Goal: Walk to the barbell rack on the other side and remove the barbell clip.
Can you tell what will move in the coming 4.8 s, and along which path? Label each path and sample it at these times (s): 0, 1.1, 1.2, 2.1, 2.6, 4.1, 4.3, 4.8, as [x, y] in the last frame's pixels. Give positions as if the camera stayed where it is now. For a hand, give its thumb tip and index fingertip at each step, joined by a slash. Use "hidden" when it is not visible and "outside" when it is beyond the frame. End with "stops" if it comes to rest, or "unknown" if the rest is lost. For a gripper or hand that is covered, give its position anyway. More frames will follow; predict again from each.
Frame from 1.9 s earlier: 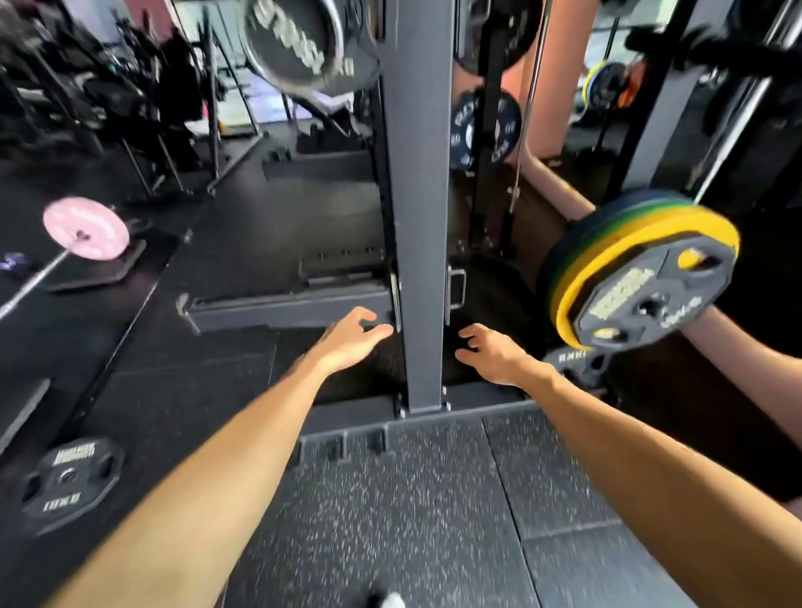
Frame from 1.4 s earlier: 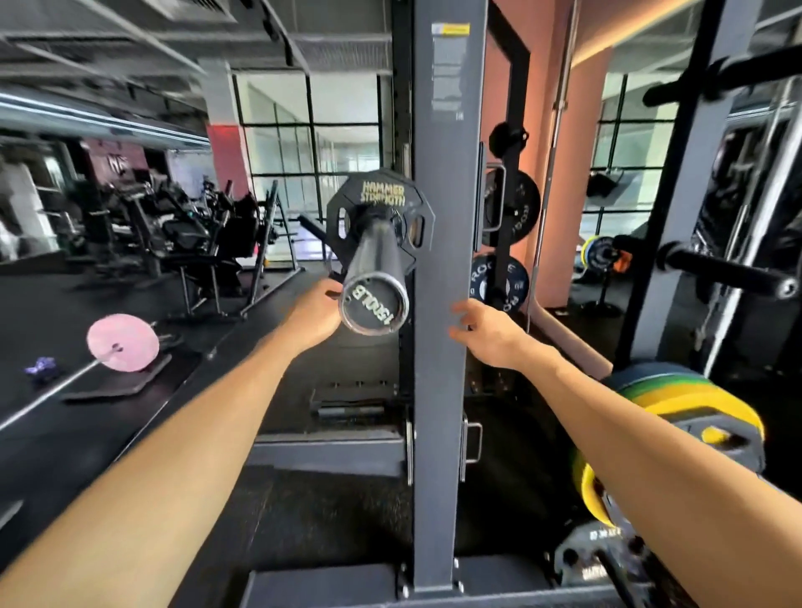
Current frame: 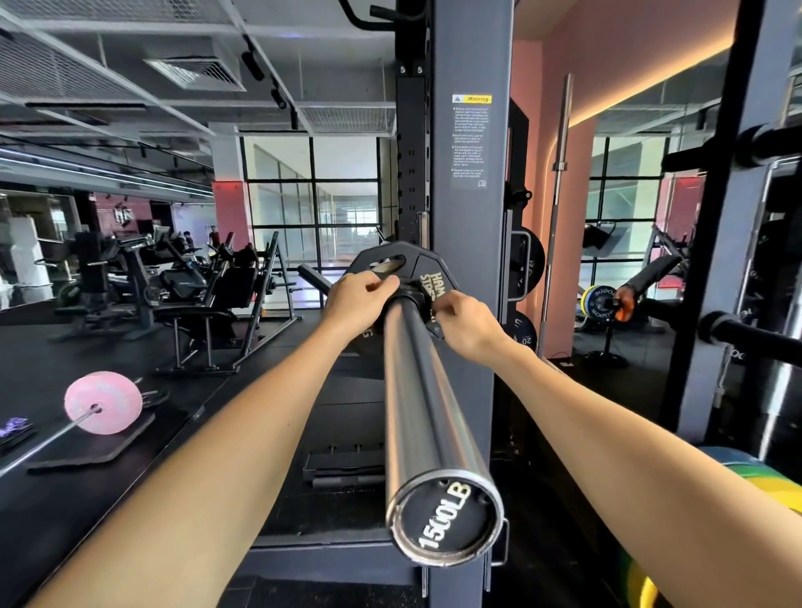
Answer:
black barbell clip: [409, 295] [403, 297] [403, 296] [409, 316] [432, 408] [15, 534] [82, 508] [211, 479]
left hand: [392, 275]/[386, 300] [406, 282]/[379, 292] [405, 280]/[375, 291] [397, 303]/[407, 328] [415, 370]/[440, 408] outside/[4, 488] [54, 583]/[82, 460] [201, 520]/[208, 464]
right hand: [448, 314]/[432, 312] [416, 278]/[423, 299] [416, 279]/[425, 298] [448, 303]/[442, 328] [493, 352]/[493, 394] [122, 468]/[116, 508] [148, 463]/[144, 492] [239, 460]/[241, 476]

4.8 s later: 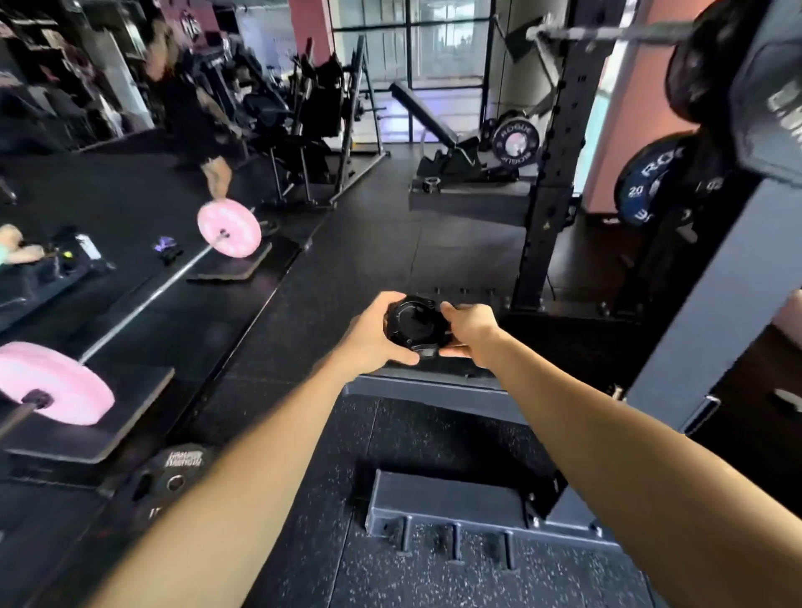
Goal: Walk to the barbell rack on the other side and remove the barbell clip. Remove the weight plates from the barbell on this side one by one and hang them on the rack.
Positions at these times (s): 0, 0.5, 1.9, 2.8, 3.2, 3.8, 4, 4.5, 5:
black barbell clip: [416, 322] [423, 350] [432, 365] stops
black 2.5 kg Hammer Strength plate: [767, 94] [767, 94] [767, 94] [767, 94] [767, 94] outside [792, 58] outside outside
left hand: [417, 365]/[408, 304] [422, 378]/[416, 335] [417, 385]/[398, 334] outside outside outside outside outside unknown
right hand: [440, 303]/[439, 320] [442, 342]/[438, 351] [444, 370]/[455, 328] outside outside outside outside outside unknown

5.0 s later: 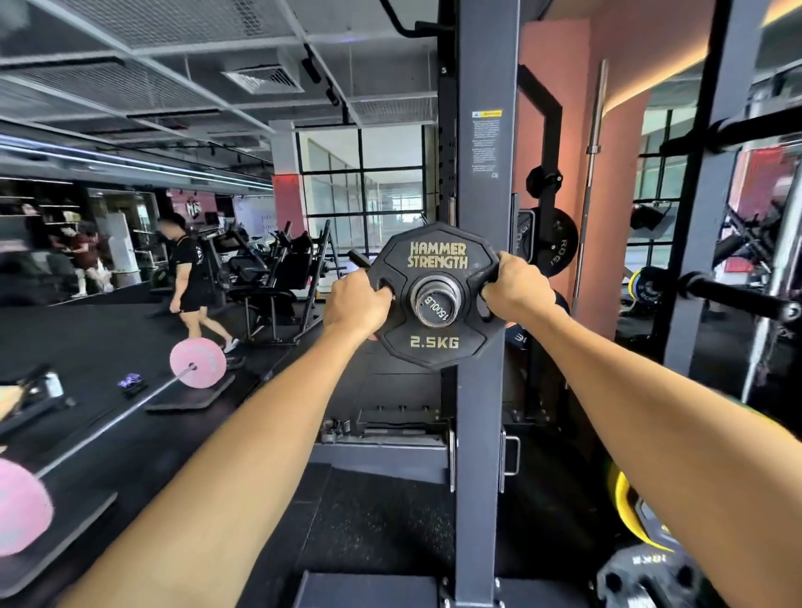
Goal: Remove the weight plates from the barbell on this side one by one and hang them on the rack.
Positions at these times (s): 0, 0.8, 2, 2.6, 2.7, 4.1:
black 2.5 kg Hammer Strength plate: [436, 296] [531, 319] [750, 250] [749, 219] [752, 205] [662, 141]
left hand: [380, 285]/[377, 294] [459, 304]/[444, 314] [756, 229]/[754, 238] outside outside [713, 118]/[701, 115]
right hand: [492, 283]/[492, 274] [626, 317]/[607, 301] outside outside outside [789, 126]/[775, 134]

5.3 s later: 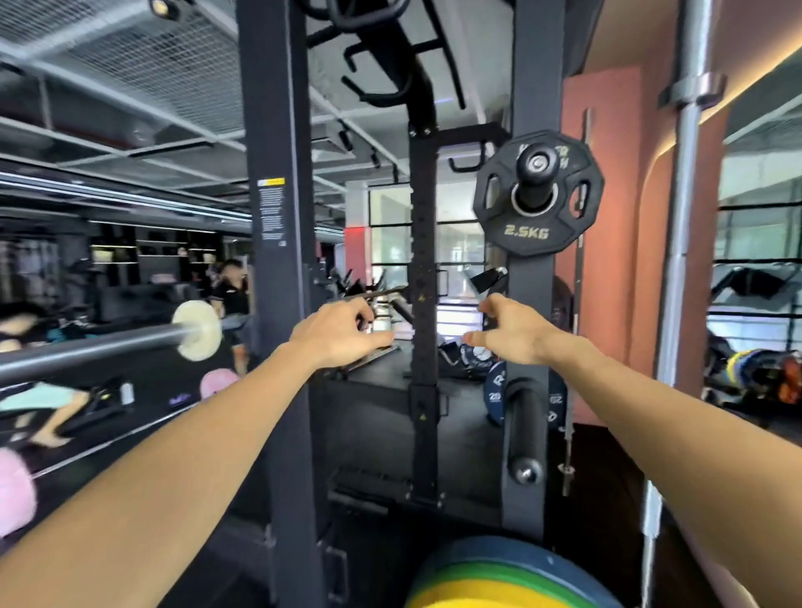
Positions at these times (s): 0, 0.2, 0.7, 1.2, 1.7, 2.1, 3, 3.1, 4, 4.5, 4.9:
small cream Rogue plate: [197, 330] [197, 330] [197, 330] [197, 330] [197, 330] [197, 330] [100, 352] [61, 360] outside [87, 343] [232, 311]
left hand: [388, 334]/[368, 317] [305, 339]/[282, 316] outside outside [87, 317]/[94, 304] [160, 312]/[172, 301] [87, 339]/[99, 335] [48, 346]/[62, 342] outside [78, 320]/[92, 315] [215, 288]/[225, 286]
right hand: [458, 336]/[475, 310] [387, 344]/[405, 314] [80, 352]/[129, 312] [5, 334]/[54, 311] [146, 324]/[182, 314] [195, 322]/[219, 315] [94, 341]/[119, 347] [53, 349]/[80, 355] outside [91, 332]/[129, 338] [248, 302]/[281, 305]

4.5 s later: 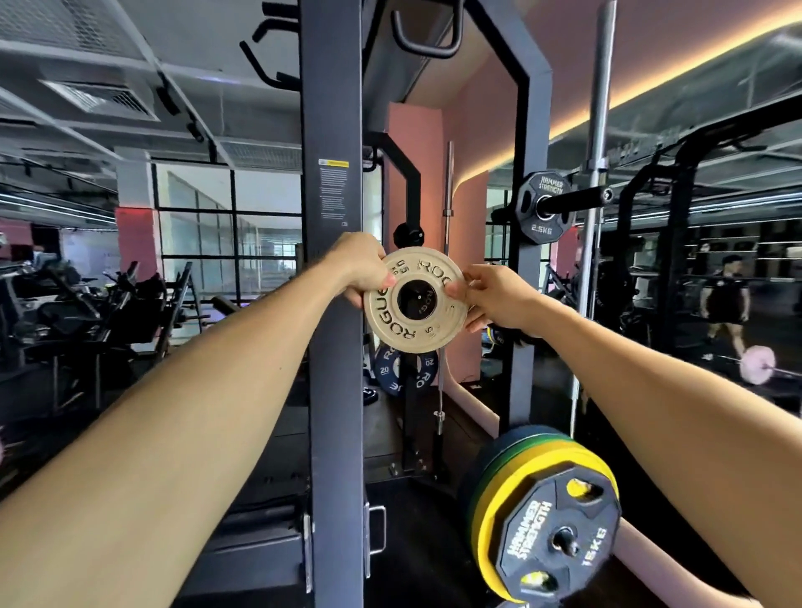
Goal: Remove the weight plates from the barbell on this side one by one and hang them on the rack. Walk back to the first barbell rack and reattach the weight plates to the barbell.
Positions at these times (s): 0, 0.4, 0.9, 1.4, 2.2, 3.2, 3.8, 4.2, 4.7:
small cream Rogue plate: [416, 300] [469, 274] [557, 271] [617, 252] [585, 200] [553, 208] [551, 213] [551, 213] hidden
left hand: [391, 282]/[388, 278] [452, 257]/[449, 256] [542, 256]/[541, 255] [597, 238]/[595, 240] [572, 182]/[569, 180] [537, 208]/[529, 195] [547, 279]/[516, 271] [506, 401]/[466, 399] outside
right hand: [444, 287]/[451, 293] [492, 266]/[493, 269] [579, 262]/[575, 266] [634, 241]/[632, 247] [601, 192]/[599, 199] [560, 209]/[569, 218] [557, 287]/[549, 285] [518, 400]/[494, 393] outside

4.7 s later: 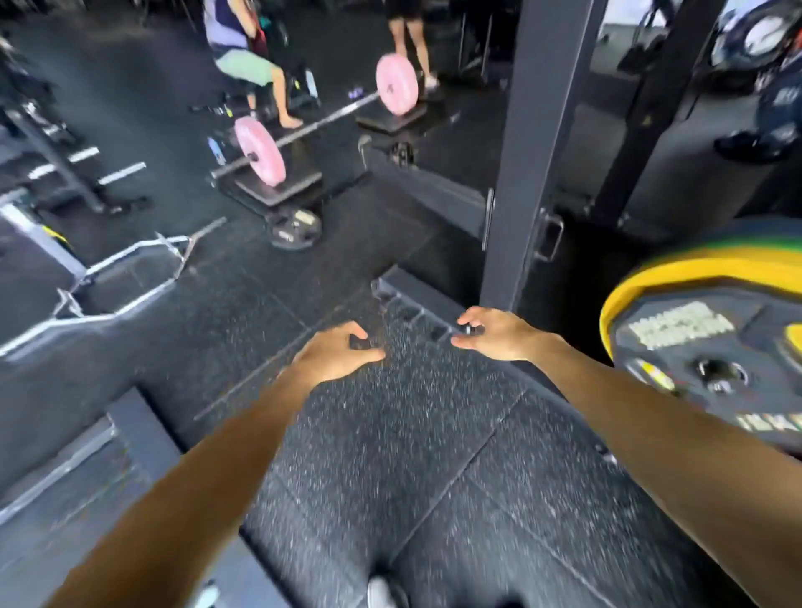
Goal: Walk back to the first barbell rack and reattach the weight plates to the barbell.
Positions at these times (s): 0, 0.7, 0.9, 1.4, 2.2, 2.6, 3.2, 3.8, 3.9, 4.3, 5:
left hand: [386, 359]/[368, 346] outside outside [286, 523]/[275, 530] [238, 333]/[233, 345] [216, 272]/[213, 283] [257, 192]/[254, 200] [309, 139]/[307, 146] [318, 128]/[316, 135] [357, 108]/[355, 115] [423, 79]/[421, 85]
right hand: [451, 349]/[459, 333] outside [458, 585]/[478, 587] [357, 476]/[364, 474] [296, 313]/[304, 315] [277, 256]/[285, 260] [297, 196]/[303, 203] [340, 149]/[346, 155] [348, 139]/[354, 145] [381, 121]/[386, 128] [446, 90]/[447, 96]

